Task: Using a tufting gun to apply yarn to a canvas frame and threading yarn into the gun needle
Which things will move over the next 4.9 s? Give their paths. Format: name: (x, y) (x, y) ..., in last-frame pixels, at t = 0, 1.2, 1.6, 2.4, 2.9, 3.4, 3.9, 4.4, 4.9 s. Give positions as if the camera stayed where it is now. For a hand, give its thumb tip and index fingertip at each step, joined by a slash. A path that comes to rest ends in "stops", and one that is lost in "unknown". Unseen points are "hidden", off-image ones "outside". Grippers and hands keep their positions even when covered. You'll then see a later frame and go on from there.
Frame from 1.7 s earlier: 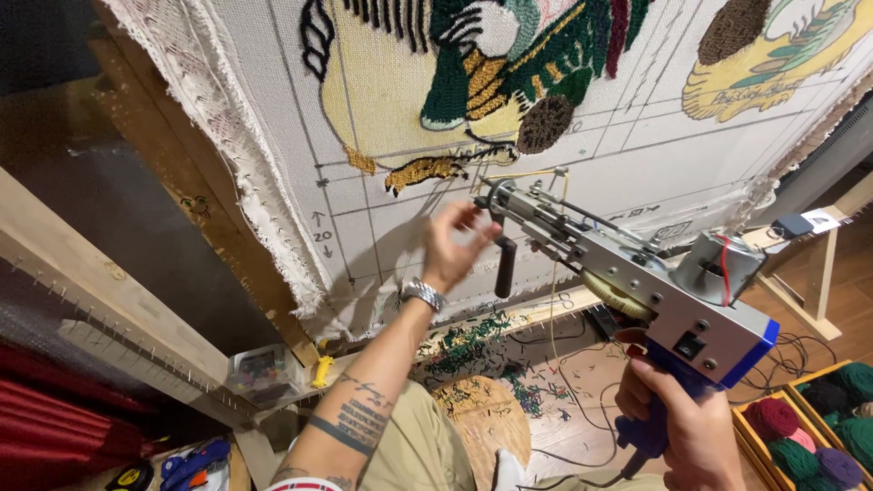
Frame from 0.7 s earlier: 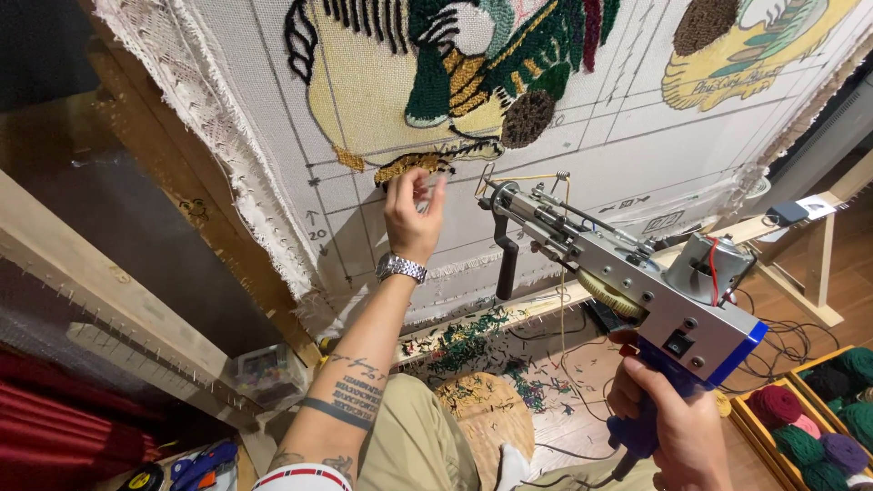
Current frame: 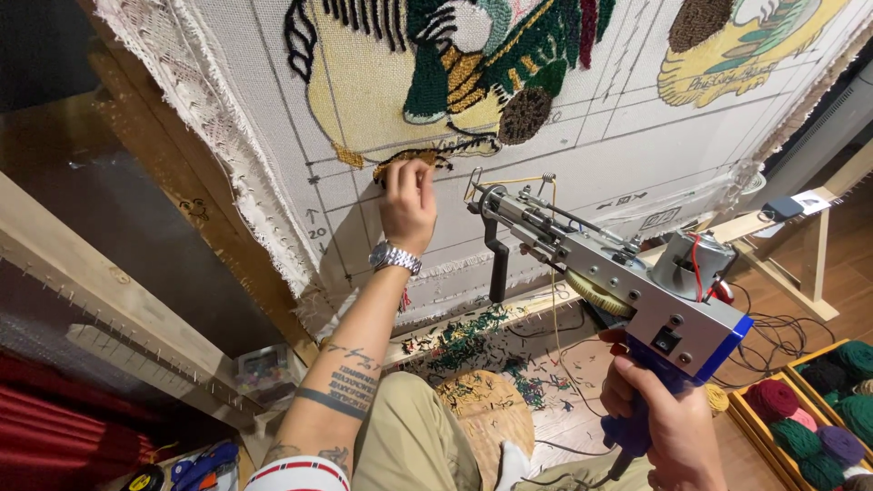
silver and blue tufting gun: (630, 292) (611, 277) (588, 258) (570, 246) (527, 225) (518, 222) (572, 246) (617, 276) (636, 284)
left hand: (428, 172)/(425, 169) (461, 220)/(458, 219) (516, 244)/(506, 242) (510, 240)/(506, 244) (484, 220)/(482, 221) (464, 218)/(469, 220) (508, 227)/(510, 235) (536, 243)/(534, 262) (534, 253)/(521, 229)
right hand: (617, 359)/(600, 340) (599, 347)/(591, 340) (578, 326)/(566, 310) (561, 313)/(551, 301) (513, 284)/(507, 271) (504, 271)/(505, 261) (562, 303)/(555, 288) (614, 341)/(597, 317) (625, 349)/(611, 330)

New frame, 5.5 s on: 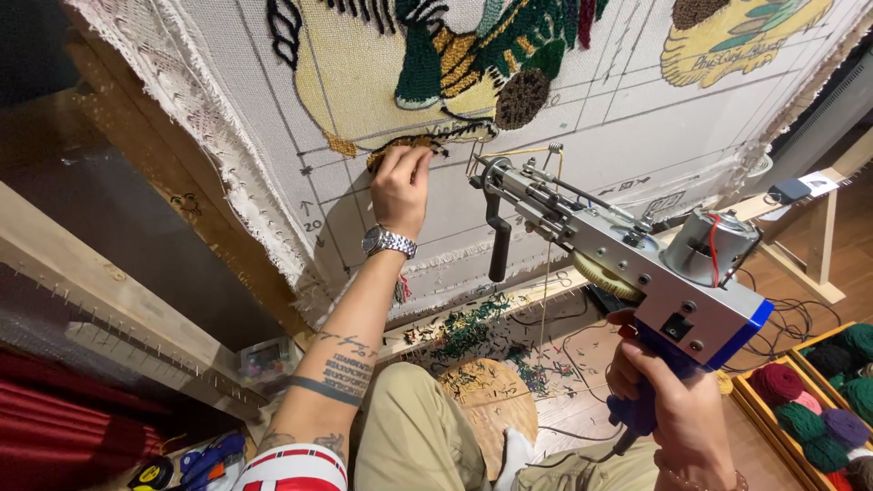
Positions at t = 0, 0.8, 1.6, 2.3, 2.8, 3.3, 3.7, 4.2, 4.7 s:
silver and blue tufting gun: (638, 277) (629, 276) (590, 255) (570, 234) (532, 216) (519, 211) (525, 215) (575, 232) (615, 250)
left hand: (429, 157)/(424, 150) (416, 171)/(415, 169) (515, 235)/(505, 243) (507, 225)/(503, 229) (481, 207)/(477, 214) (472, 201)/(462, 209) (467, 211)/(472, 210) (509, 209)/(507, 229) (534, 218)/(529, 233)
right hand: (627, 344)/(609, 321) (620, 346)/(603, 327) (580, 324)/(565, 306) (560, 300)/(554, 288) (522, 279)/(517, 263) (504, 262)/(504, 251) (509, 259)/(503, 251) (564, 293)/(561, 287) (603, 320)/(600, 315)

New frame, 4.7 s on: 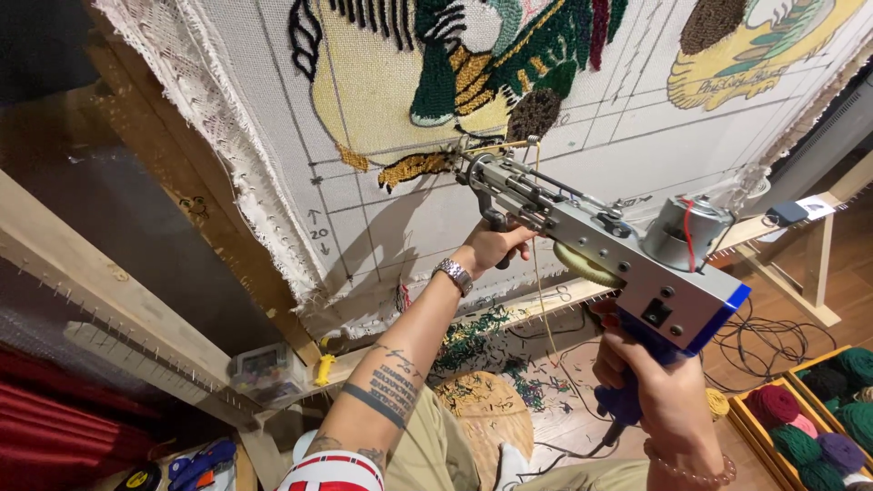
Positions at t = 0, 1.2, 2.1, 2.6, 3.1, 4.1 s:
silver and blue tufting gun: (619, 265) (602, 268) (569, 242) (528, 229) (515, 232) (586, 249)
left hand: (539, 230)/(534, 245) (531, 244)/(535, 249) (514, 226)/(510, 235) (482, 219)/(471, 223) (473, 219)/(468, 231) (517, 227)/(500, 243)
right hand: (608, 334)/(604, 329) (592, 335)/(577, 320) (556, 306)/(553, 295) (511, 283)/(508, 270) (495, 280)/(499, 267) (568, 308)/(563, 294)

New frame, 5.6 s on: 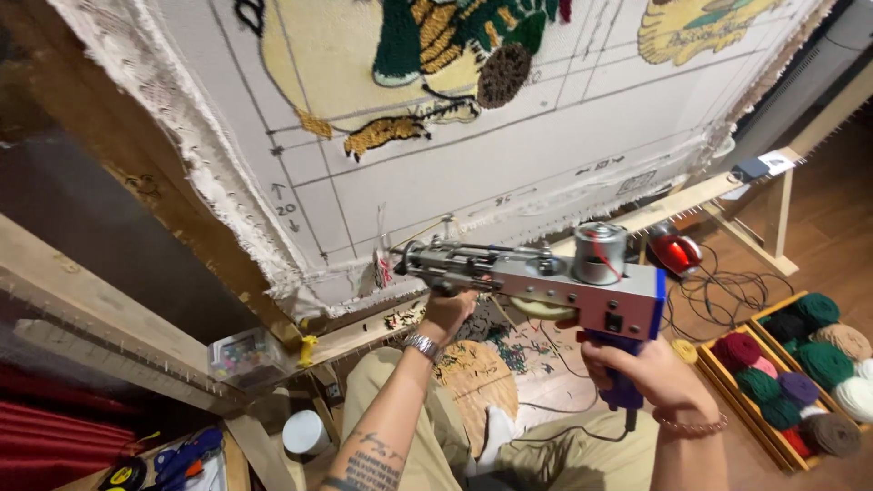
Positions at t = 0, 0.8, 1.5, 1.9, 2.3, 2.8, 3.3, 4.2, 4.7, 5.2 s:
silver and blue tufting gun: (562, 285) (457, 334) (440, 306) (450, 291) (450, 290) (489, 283) (556, 288) (548, 303) (542, 309) (578, 257)
yellow yarn strand: hidden hidden (768, 286) (739, 208) (625, 282) (475, 268) stops
left hand: (477, 290)/(477, 299) (409, 322)/(407, 323) (399, 326)/(404, 324) (403, 312)/(414, 317) (400, 316)/(404, 317) (428, 319)/(443, 317) (471, 319)/(479, 321) (474, 318)/(474, 318) (451, 311)/(455, 302) (484, 224)/(480, 219)
right hand: (585, 350)/(596, 361) (586, 361)/(588, 364) (808, 233)/(782, 225) (823, 110)/(767, 97) (652, 231)/(641, 240) (597, 337)/(570, 312) (594, 325)/(610, 347) (573, 352)/(589, 382) (561, 367)/(556, 381) (564, 314)/(573, 318)

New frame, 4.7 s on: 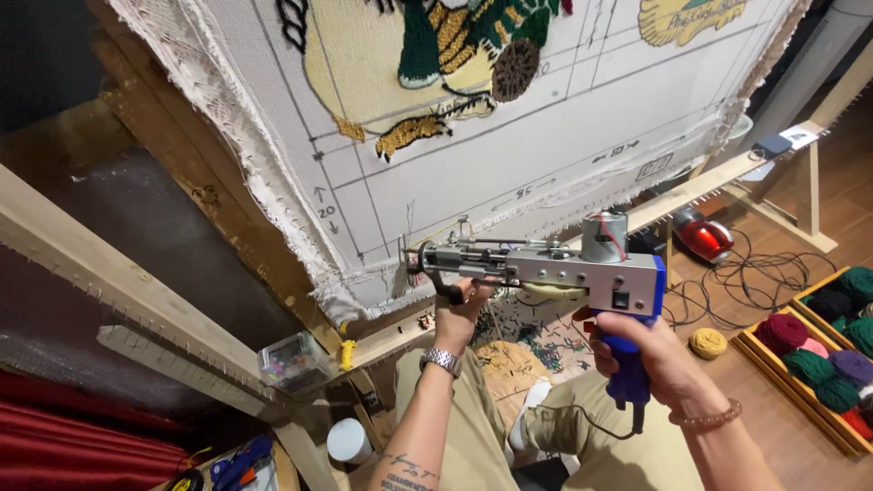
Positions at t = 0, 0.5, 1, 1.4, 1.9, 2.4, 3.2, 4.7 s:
silver and blue tufting gun: (573, 274) (602, 219) (590, 203) (581, 195) (547, 190) (520, 173) (555, 175) (592, 191)
left hand: (486, 289)/(489, 281) (510, 204)/(506, 202) (499, 194)/(494, 188) (494, 186)/(487, 181) (480, 180)/(476, 176) (465, 164)/(460, 165) (485, 170)/(478, 171) (516, 192)/(516, 196)
right hand: (597, 319)/(594, 335) (595, 265)/(604, 270) (579, 242)/(579, 238) (567, 232)/(574, 232) (533, 225)/(541, 224) (509, 216)/(505, 205) (540, 216)/(546, 211) (584, 238)/(579, 232)

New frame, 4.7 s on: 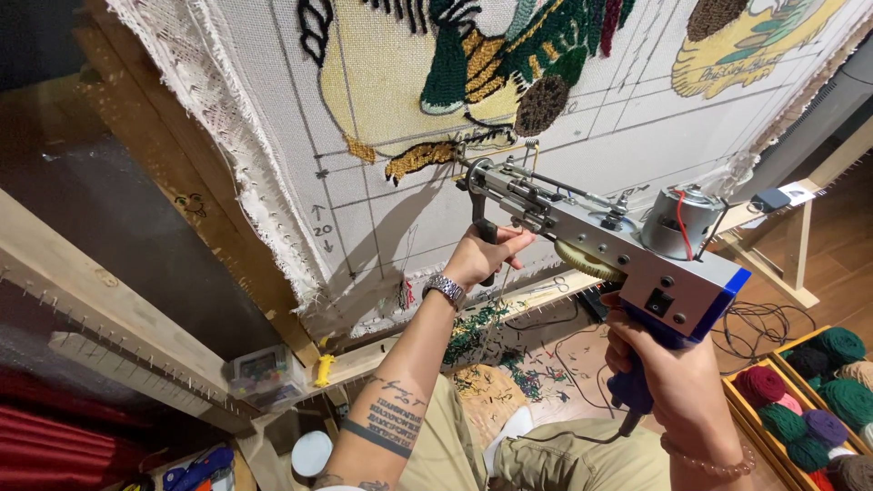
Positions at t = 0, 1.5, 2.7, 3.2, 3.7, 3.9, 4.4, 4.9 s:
silver and blue tufting gun: (622, 256) (650, 279) (606, 237) (562, 220) (544, 216) (542, 217) (553, 206) (596, 226)
left hand: (534, 239)/(533, 241) (474, 233)/(476, 214) (522, 220)/(510, 220) (503, 205)/(481, 199) (495, 201)/(479, 208) (493, 197)/(476, 203) (498, 187)/(484, 186) (517, 204)/(510, 208)
right hand: (614, 316)/(608, 305) (643, 336)/(639, 329) (591, 291)/(589, 287) (553, 285)/(549, 265) (530, 270)/(534, 257) (527, 263)/(529, 253) (537, 256)/(533, 250) (585, 281)/(585, 276)

